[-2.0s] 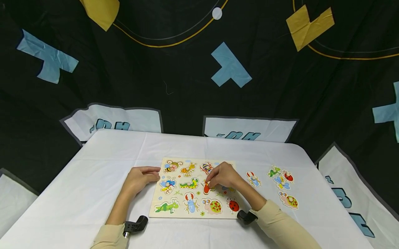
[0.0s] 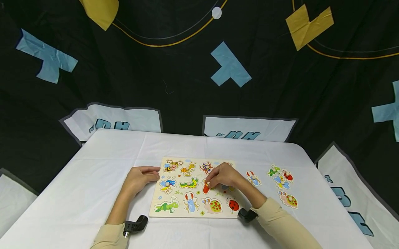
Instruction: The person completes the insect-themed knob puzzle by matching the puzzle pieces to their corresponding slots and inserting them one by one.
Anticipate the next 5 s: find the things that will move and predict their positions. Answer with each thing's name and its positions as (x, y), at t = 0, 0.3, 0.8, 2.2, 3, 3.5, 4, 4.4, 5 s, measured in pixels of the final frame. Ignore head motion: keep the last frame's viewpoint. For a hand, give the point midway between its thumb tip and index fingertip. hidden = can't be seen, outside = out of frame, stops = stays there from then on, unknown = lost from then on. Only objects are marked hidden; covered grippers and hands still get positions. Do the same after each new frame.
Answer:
right hand: (203, 184) (203, 183) (203, 183) (222, 173) (237, 170) (247, 168) (256, 167) (264, 169) (272, 174)

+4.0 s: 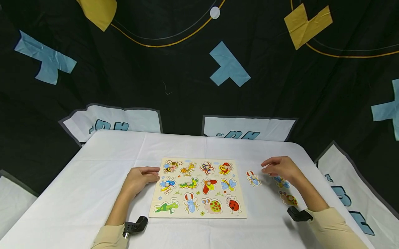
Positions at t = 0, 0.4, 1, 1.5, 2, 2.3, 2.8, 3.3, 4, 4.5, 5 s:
right hand: (256, 167) (264, 169) (272, 174) (274, 178) (275, 180) (275, 181) (275, 182) (275, 182) (275, 182) (276, 181) (274, 178)

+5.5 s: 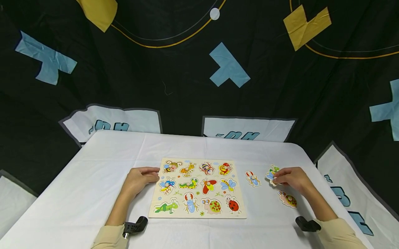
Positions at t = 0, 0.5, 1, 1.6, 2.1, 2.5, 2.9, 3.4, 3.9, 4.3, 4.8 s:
blue-winged dragonfly puzzle piece: (273, 178) (268, 178) (263, 177) (254, 176) (249, 177) (245, 178) (240, 179) (235, 182) (232, 184) (230, 185) (228, 185)
right hand: (268, 178) (264, 177) (259, 176) (250, 176) (245, 177) (240, 177) (236, 178) (232, 180) (229, 182) (227, 183) (225, 184)

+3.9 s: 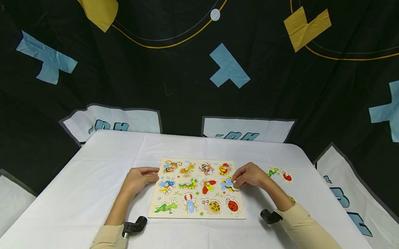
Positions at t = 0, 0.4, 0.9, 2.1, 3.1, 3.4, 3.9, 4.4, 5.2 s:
right hand: (228, 182) (226, 184) (224, 184) (223, 185) (224, 185) (224, 184) (229, 176) (235, 173) (253, 164)

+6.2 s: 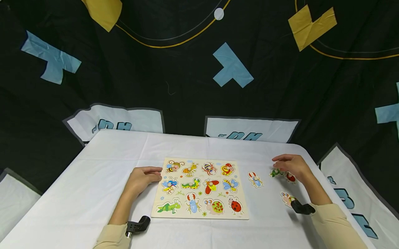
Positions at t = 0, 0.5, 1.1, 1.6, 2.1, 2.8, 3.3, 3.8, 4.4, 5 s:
green grasshopper puzzle piece: (277, 172) (277, 172) (277, 172) (277, 172) (276, 172) (276, 173) (276, 173) (275, 172) (272, 172) (268, 170)
right hand: (267, 162) (270, 165) (270, 167) (269, 170) (269, 171) (269, 171) (269, 172) (269, 171) (268, 170) (263, 169)

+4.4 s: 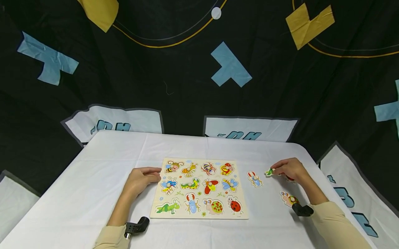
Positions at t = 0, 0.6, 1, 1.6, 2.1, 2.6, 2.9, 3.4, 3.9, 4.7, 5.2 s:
green grasshopper puzzle piece: (271, 172) (267, 170) (264, 170) (259, 168) (253, 168) (246, 169) (242, 169) (234, 171) (226, 173) (208, 178) (200, 181)
right hand: (267, 169) (263, 168) (259, 169) (254, 168) (248, 168) (242, 168) (237, 168) (231, 170) (222, 172) (205, 178) (198, 181)

